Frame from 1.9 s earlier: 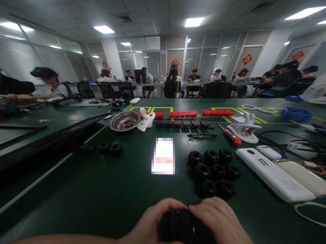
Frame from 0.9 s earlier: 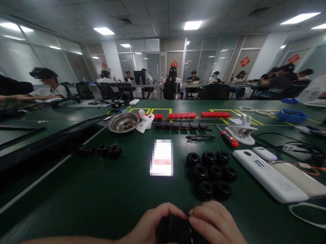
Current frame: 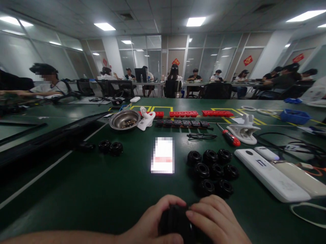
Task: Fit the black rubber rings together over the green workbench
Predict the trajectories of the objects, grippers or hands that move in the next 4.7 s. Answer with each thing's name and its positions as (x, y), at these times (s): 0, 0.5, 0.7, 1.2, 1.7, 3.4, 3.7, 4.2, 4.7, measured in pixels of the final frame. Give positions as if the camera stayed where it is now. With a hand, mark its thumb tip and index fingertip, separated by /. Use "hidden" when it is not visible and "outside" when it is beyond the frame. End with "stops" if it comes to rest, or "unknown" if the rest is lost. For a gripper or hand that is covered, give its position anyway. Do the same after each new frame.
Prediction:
black rubber ring assembly: (180, 223) (180, 226) (182, 223) (179, 225) (179, 225) (179, 224) (182, 229) (182, 225) (179, 225)
left hand: outside/(185, 210) outside/(186, 213) (181, 242)/(185, 212) (180, 243)/(185, 216) outside/(186, 218) (179, 237)/(186, 215) outside/(187, 219) (181, 243)/(187, 212) (181, 242)/(188, 214)
right hand: outside/(186, 215) outside/(185, 218) outside/(188, 208) outside/(188, 217) outside/(188, 224) unknown

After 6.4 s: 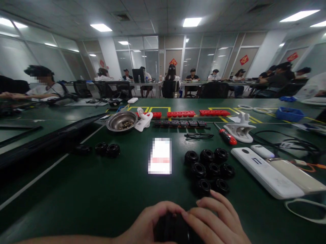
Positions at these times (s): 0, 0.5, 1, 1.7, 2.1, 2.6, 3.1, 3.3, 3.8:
left hand: outside/(185, 218) outside/(183, 210) outside/(181, 206) (176, 243)/(184, 215) outside/(186, 213) outside/(186, 215) outside/(186, 212) outside/(185, 218) outside/(181, 205)
right hand: outside/(183, 214) outside/(183, 212) outside/(183, 212) outside/(180, 217) outside/(180, 226) outside/(178, 223) outside/(179, 226) outside/(183, 209) outside/(182, 214)

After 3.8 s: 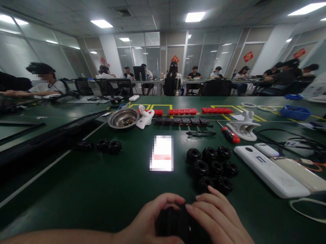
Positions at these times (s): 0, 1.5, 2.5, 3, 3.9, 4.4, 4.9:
left hand: outside/(183, 204) outside/(183, 205) outside/(184, 203) outside/(183, 202) outside/(182, 198) (180, 243)/(182, 198) (180, 217)/(179, 196)
right hand: outside/(185, 212) outside/(185, 214) outside/(182, 225) outside/(183, 218) outside/(182, 219) outside/(184, 214) outside/(186, 214)

